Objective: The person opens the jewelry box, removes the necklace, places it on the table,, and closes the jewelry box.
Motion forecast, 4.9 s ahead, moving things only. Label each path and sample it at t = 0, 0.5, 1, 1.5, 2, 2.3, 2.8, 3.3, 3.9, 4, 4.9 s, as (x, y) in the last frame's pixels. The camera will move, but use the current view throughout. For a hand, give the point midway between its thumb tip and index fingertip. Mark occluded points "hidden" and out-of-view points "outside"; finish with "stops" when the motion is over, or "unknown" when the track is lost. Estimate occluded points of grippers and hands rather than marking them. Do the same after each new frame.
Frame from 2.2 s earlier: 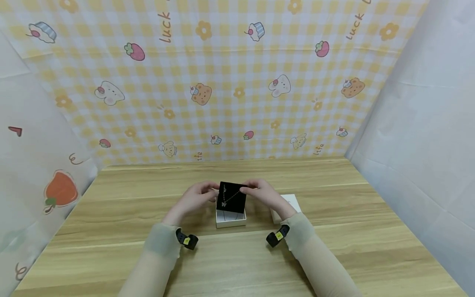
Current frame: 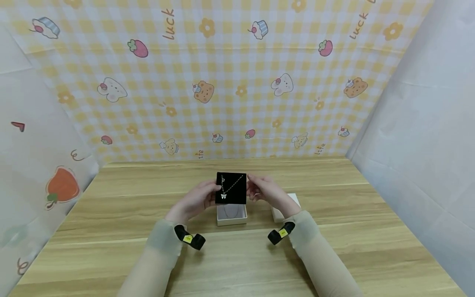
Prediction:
black square jewelry pad: (232, 188) (231, 186) (232, 188) (233, 190) (236, 196) (235, 200) stops
butterfly pendant necklace: (227, 189) (227, 187) (229, 188) (230, 190) (231, 195) (231, 198) stops
left hand: (222, 188) (221, 187) (222, 188) (225, 190) (227, 194) (226, 196) stops
right hand: (244, 183) (234, 178) (236, 172) (230, 175) (231, 177) (229, 176) (226, 180) (227, 179) (229, 176) stops

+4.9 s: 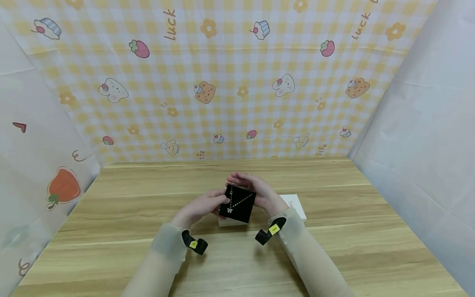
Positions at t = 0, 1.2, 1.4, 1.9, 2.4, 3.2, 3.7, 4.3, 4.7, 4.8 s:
right hand: (231, 175) (233, 173) (233, 173) (235, 172) (237, 169) (239, 168) (241, 167) stops

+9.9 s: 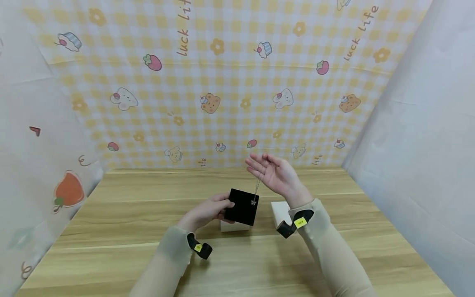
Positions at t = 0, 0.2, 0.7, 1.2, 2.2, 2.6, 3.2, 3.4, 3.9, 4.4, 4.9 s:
black square jewelry pad: (241, 207) (239, 205) (235, 202) stops
butterfly pendant necklace: (258, 186) (257, 184) (263, 180) (261, 188) (260, 203) stops
left hand: (235, 205) (231, 204) (226, 201) stops
right hand: (264, 155) (265, 153) (269, 153) (264, 169) (262, 181) (263, 180) (265, 179) (265, 178) (264, 178) (269, 176) (273, 175)

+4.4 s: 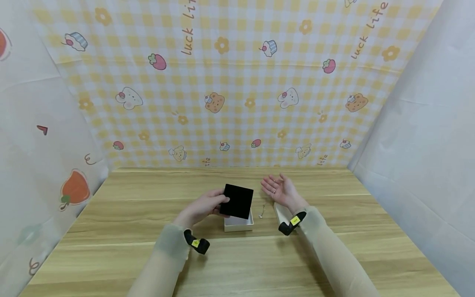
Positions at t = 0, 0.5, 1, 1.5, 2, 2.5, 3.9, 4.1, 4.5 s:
right hand: (273, 176) (277, 175) (278, 176) (282, 176) (283, 175) (285, 176) (293, 176) unknown

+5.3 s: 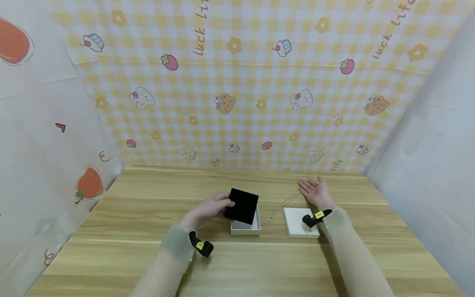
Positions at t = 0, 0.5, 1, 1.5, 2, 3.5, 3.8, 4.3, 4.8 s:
black square jewelry pad: (241, 206) (241, 207) (241, 207) (242, 208) (241, 207) (244, 194) (247, 195) (249, 199) (251, 198)
butterfly pendant necklace: (284, 203) (286, 202) (287, 201) (289, 201) (289, 200) (294, 199) stops
left hand: (234, 204) (234, 204) (234, 205) (235, 205) (235, 205) (235, 190) stops

